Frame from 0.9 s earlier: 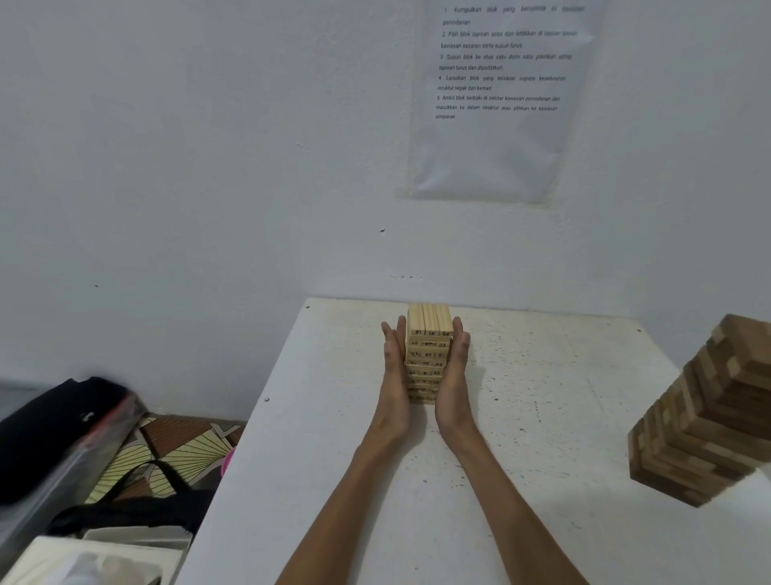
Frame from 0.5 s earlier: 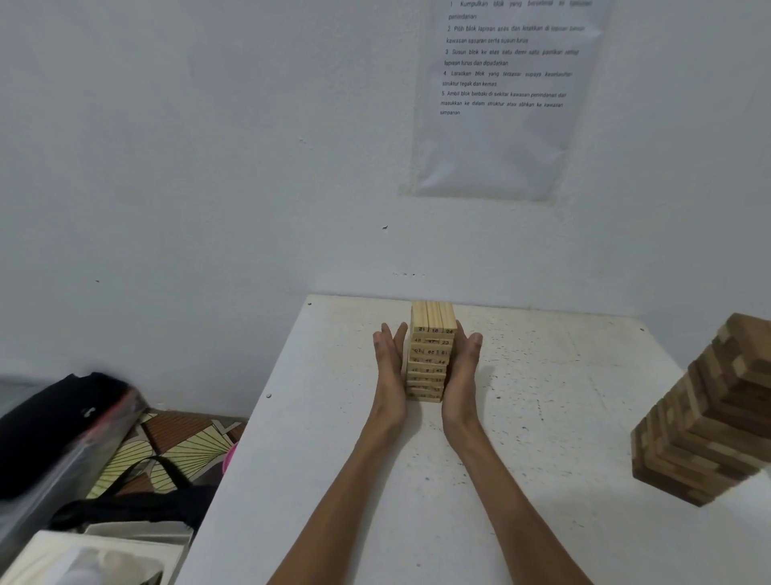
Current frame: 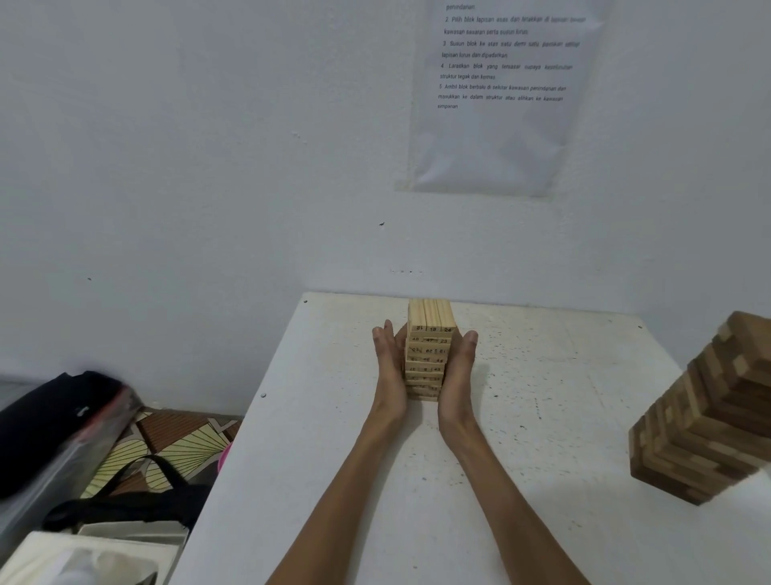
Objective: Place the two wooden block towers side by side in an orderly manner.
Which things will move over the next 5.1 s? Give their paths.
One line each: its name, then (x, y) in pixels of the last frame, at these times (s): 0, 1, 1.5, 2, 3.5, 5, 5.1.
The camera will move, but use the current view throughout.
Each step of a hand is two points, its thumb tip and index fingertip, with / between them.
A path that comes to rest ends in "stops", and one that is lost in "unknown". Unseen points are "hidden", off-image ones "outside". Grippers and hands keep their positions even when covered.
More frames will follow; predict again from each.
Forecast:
left hand: (388, 324)/(401, 317) (408, 384)/(370, 326) (413, 391)/(374, 328) (414, 401)/(369, 332) (664, 513)/(598, 394) (664, 484)/(610, 368) (663, 484)/(610, 366)
right hand: (467, 329)/(440, 321) (436, 385)/(470, 332) (437, 387)/(470, 334) (438, 403)/(474, 344) (713, 527)/outside (693, 503)/(749, 416) (691, 502)/(747, 416)

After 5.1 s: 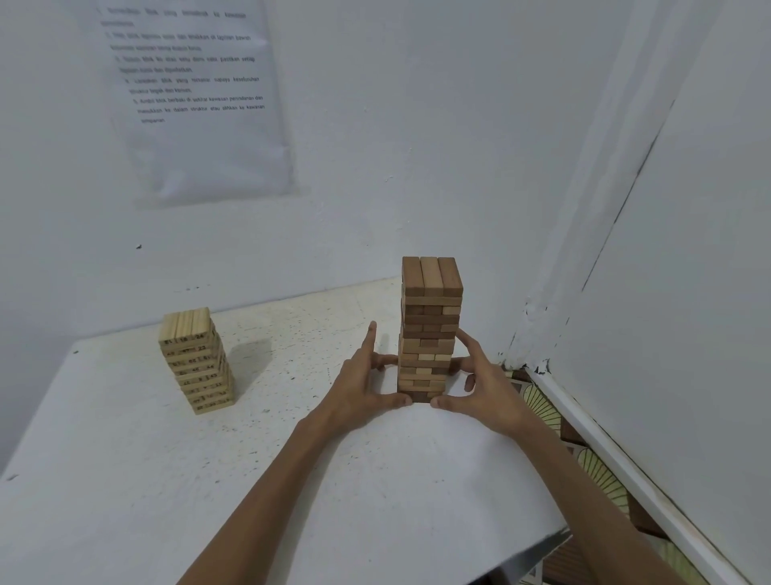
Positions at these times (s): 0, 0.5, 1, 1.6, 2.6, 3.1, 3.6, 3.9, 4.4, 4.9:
tall dark wooden block tower: (429, 330) (391, 329) (333, 324) (311, 310) stops
left hand: (413, 398)/(369, 322) (381, 397)/(330, 319) (335, 389)/(273, 321) (315, 372)/(262, 314) (270, 333)/(253, 320) (261, 323)/(271, 304) (252, 308)/(260, 301) (258, 296)/(267, 282) (250, 286)/(264, 278) (248, 269)/(257, 253)
right hand: (431, 403)/(456, 327) (400, 400)/(415, 324) (348, 392)/(359, 315) (328, 376)/(336, 304) (352, 311)/(358, 297) (351, 311)/(346, 293) (354, 293)/(345, 285) (340, 274)/(324, 272) (343, 272)/(337, 260) (341, 261)/(335, 245)

